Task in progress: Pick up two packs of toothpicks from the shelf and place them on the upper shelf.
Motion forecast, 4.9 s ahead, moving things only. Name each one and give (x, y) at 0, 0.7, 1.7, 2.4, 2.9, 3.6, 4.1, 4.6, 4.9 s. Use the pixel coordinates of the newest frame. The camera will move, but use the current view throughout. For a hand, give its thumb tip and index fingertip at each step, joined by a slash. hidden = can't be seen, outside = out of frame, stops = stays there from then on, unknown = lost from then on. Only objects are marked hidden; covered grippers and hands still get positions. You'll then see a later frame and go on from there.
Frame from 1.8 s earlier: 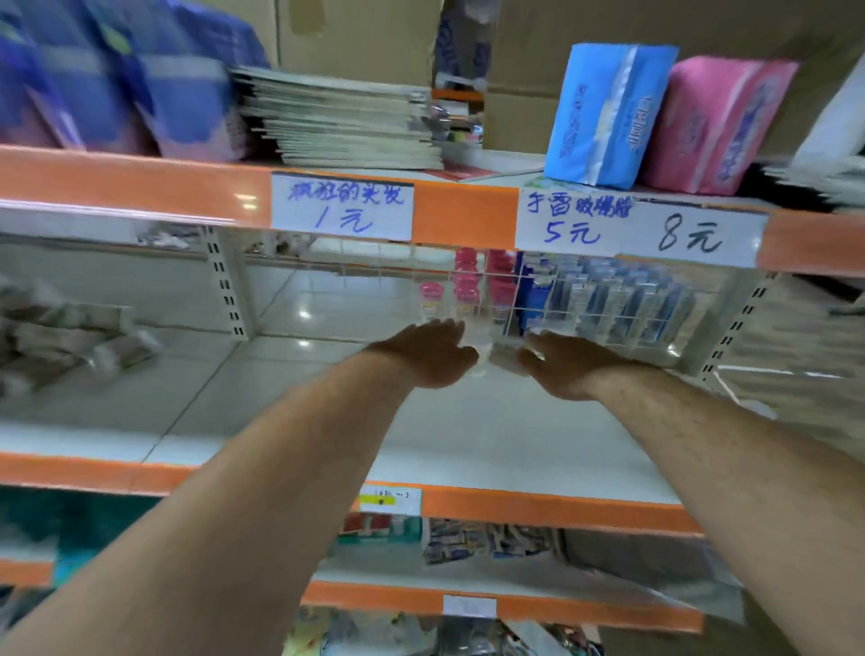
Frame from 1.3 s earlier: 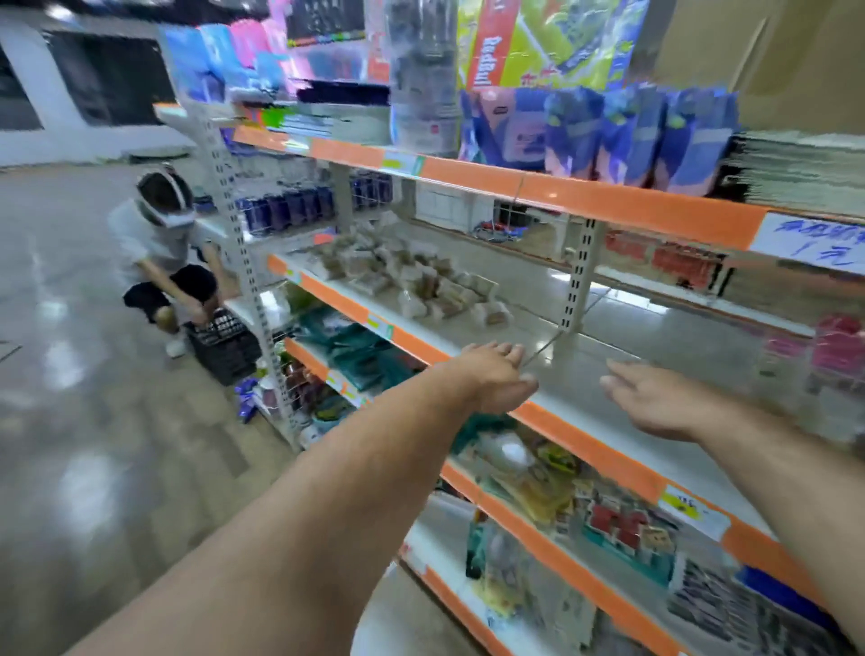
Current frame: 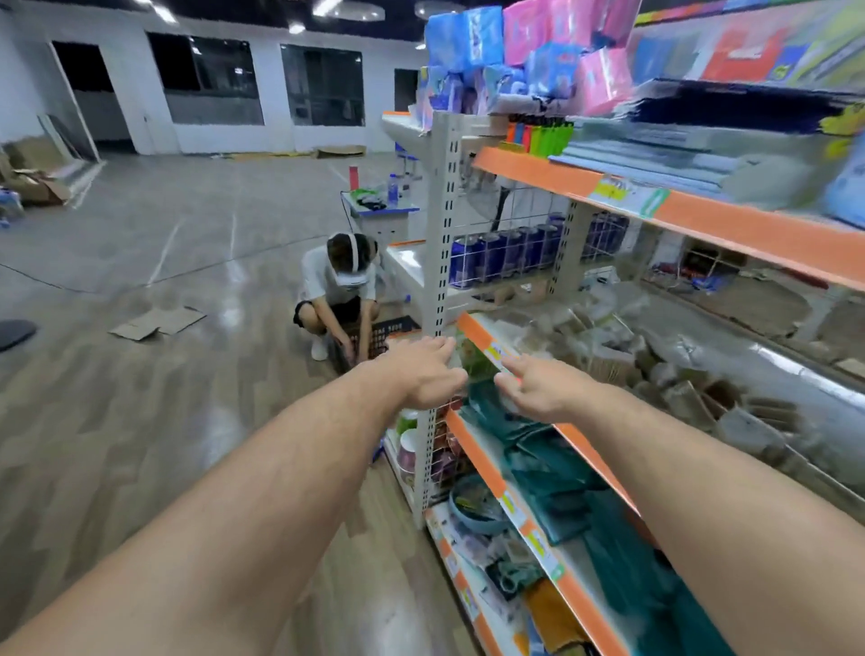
toothpick pack with green label: hidden (601, 357) (622, 345) (675, 377) (677, 350) (652, 353) (652, 348) (669, 331) (670, 329)
toothpick pack with green label: hidden (630, 412) (630, 412) (639, 416) (605, 341) (601, 341) (599, 338) (614, 328) (602, 333)
left hand: (463, 364)/(451, 331) (563, 352)/(564, 348) (583, 350)/(583, 348) (620, 417)/(630, 396) (609, 323)/(613, 322) (607, 325)/(615, 317) (599, 326)/(607, 324) stops
right hand: (496, 372)/(501, 355) (607, 378)/(614, 379) (641, 346)/(647, 343) (689, 379)/(702, 383) (686, 334)/(706, 311) (670, 348)/(694, 359) (664, 333)/(693, 348) (672, 327)/(687, 320) (679, 345)/(685, 312)

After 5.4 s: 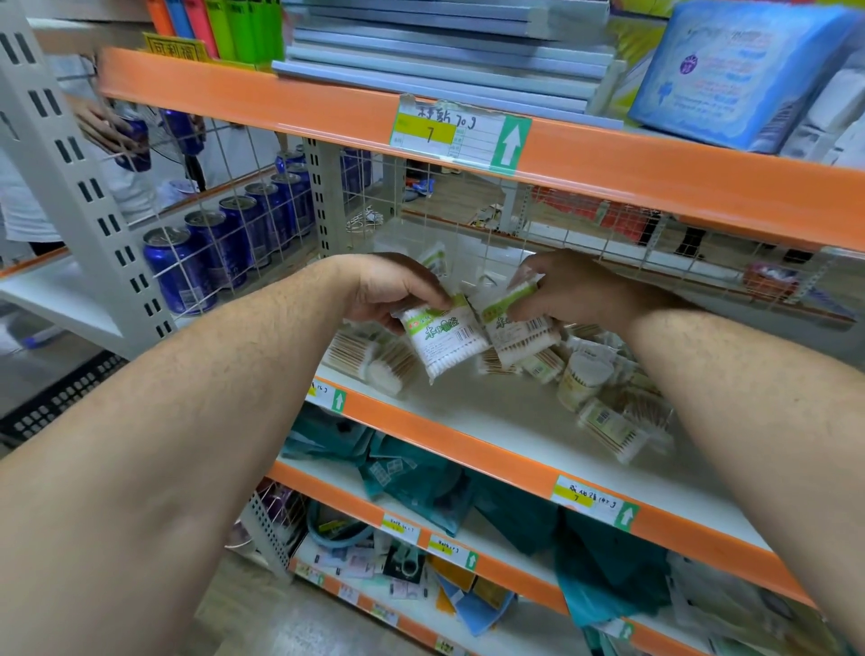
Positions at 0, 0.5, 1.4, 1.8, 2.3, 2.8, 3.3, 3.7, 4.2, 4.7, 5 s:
toothpick pack with green label: (516, 325) (501, 315) outside hidden hidden outside outside outside outside outside hidden
toothpick pack with green label: (445, 335) (440, 330) outside outside outside outside outside outside outside outside outside
left hand: (444, 313)/(450, 311) (452, 313)/(448, 305) outside outside outside outside outside outside outside outside outside
right hand: (511, 317)/(512, 290) (514, 310)/(503, 294) outside unknown

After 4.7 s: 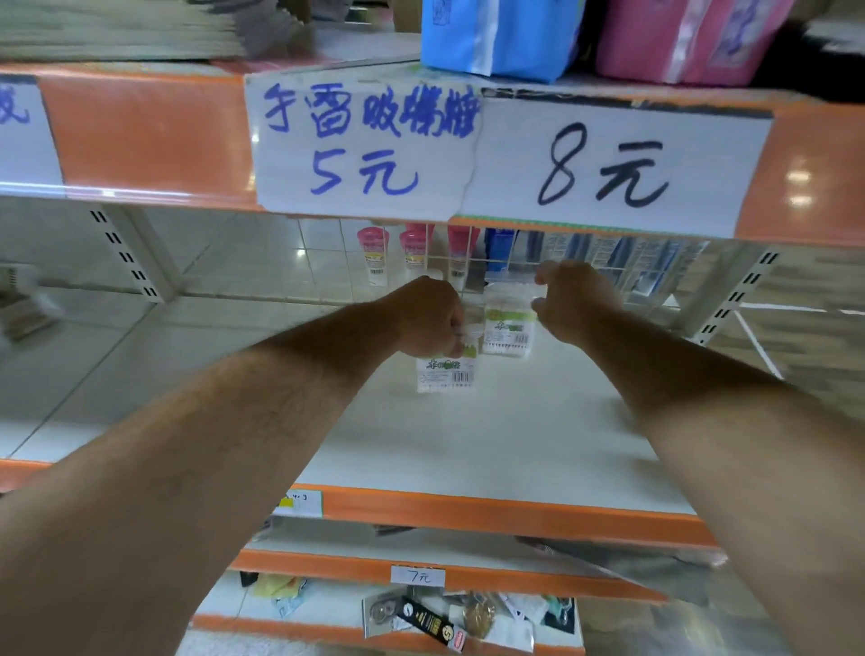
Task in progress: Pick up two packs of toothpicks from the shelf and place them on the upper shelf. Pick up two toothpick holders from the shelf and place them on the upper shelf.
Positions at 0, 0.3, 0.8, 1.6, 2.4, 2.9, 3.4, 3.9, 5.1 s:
toothpick pack with green label: (447, 364) (500, 357) (512, 342) (516, 343) (506, 347) stops
left hand: (465, 346)/(457, 335) (521, 334)/(507, 332) (515, 316)/(517, 318) (519, 322)/(520, 322) (409, 325)/(398, 271) (92, 390)/(86, 319) outside outside outside
right hand: (537, 298)/(541, 282) (621, 321)/(606, 311) (640, 342)/(633, 326) (627, 344)/(623, 330) (463, 329)/(475, 294) (198, 357)/(232, 306) outside outside outside

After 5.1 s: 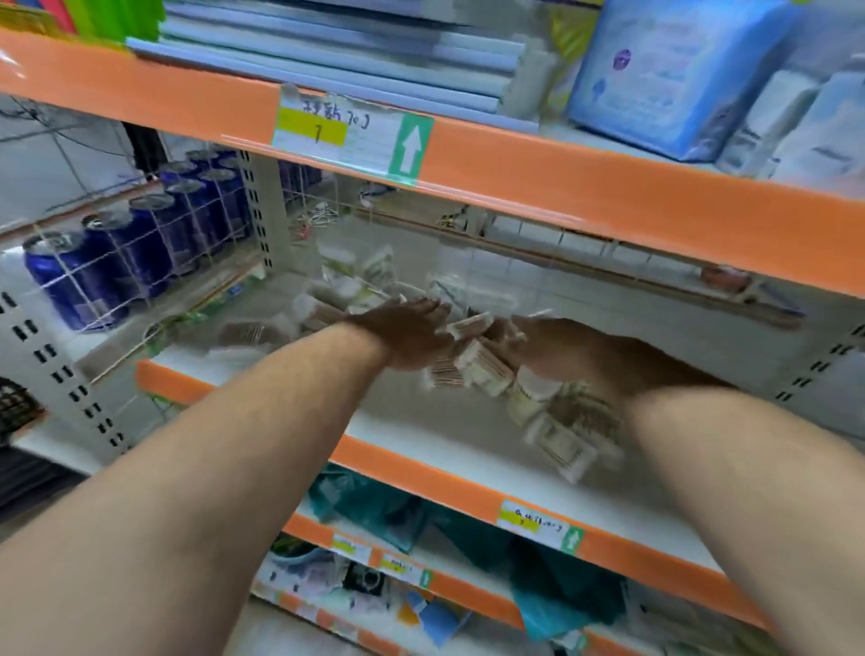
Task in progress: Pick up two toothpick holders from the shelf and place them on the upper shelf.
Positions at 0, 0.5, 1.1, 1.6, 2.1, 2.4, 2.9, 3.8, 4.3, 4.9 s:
clear round toothpick holder: hidden hidden (480, 352) (485, 350) (460, 356) (455, 354) (471, 351) outside outside hidden
clear round toothpick holder: (532, 394) (532, 394) (532, 394) (532, 394) (517, 385) (520, 365) (536, 358) outside hidden hidden
left hand: (444, 335)/(443, 314) (439, 340)/(442, 330) (465, 372)/(481, 323) (479, 345)/(479, 320) (462, 338)/(456, 339) (457, 332)/(451, 334) (475, 341)/(484, 327) outside outside unknown
right hand: (502, 339)/(506, 332) (479, 361)/(483, 343) (490, 368)/(493, 346) (543, 364)/(548, 350) (525, 378)/(537, 374) (520, 330)/(532, 354) (552, 352)/(539, 324) outside unknown

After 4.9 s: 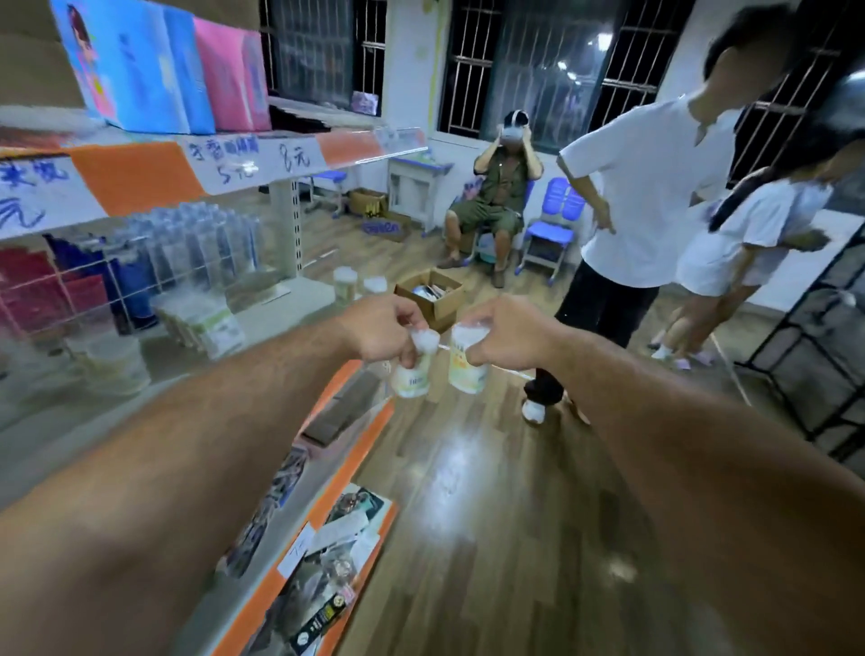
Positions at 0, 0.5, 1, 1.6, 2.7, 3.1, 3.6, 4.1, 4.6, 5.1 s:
clear round toothpick holder: (414, 364) (286, 321) (75, 407) (46, 429) (171, 389) stops
clear round toothpick holder: (468, 358) (336, 296) (195, 338) (145, 364) (182, 332) (208, 316) (152, 351) stops
left hand: (414, 367)/(425, 337) (292, 318)/(294, 295) (86, 404)/(72, 373) (54, 427)/(30, 396) (180, 386)/(158, 355) (180, 377)/(166, 344) (139, 328)/(88, 329) (85, 324)/(97, 332) (95, 330)/(105, 336) (99, 340)/(113, 356)
right hand: (467, 355)/(460, 324) (335, 294)/(323, 277) (198, 345)/(179, 324) (146, 375)/(108, 337) (181, 336)/(163, 318) (210, 329)/(181, 311) (187, 318)/(179, 326) (132, 339)/(123, 346) (140, 331)/(134, 333) (149, 333)/(160, 330)

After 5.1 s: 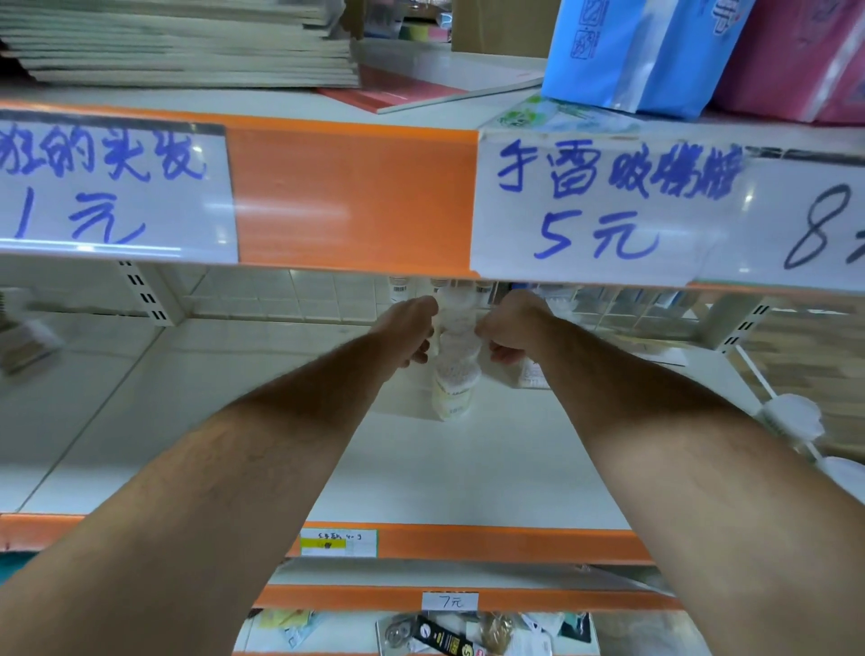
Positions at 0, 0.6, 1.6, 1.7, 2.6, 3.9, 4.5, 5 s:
left hand: (435, 313)/(438, 331) (437, 341)/(435, 347) (442, 366)/(436, 381) (443, 366)/(433, 382) (378, 336)/(364, 281) outside outside outside
right hand: (480, 327)/(491, 330) (475, 340)/(484, 351) (476, 369)/(483, 375) (475, 368)/(484, 374) (414, 328)/(424, 289) outside outside outside

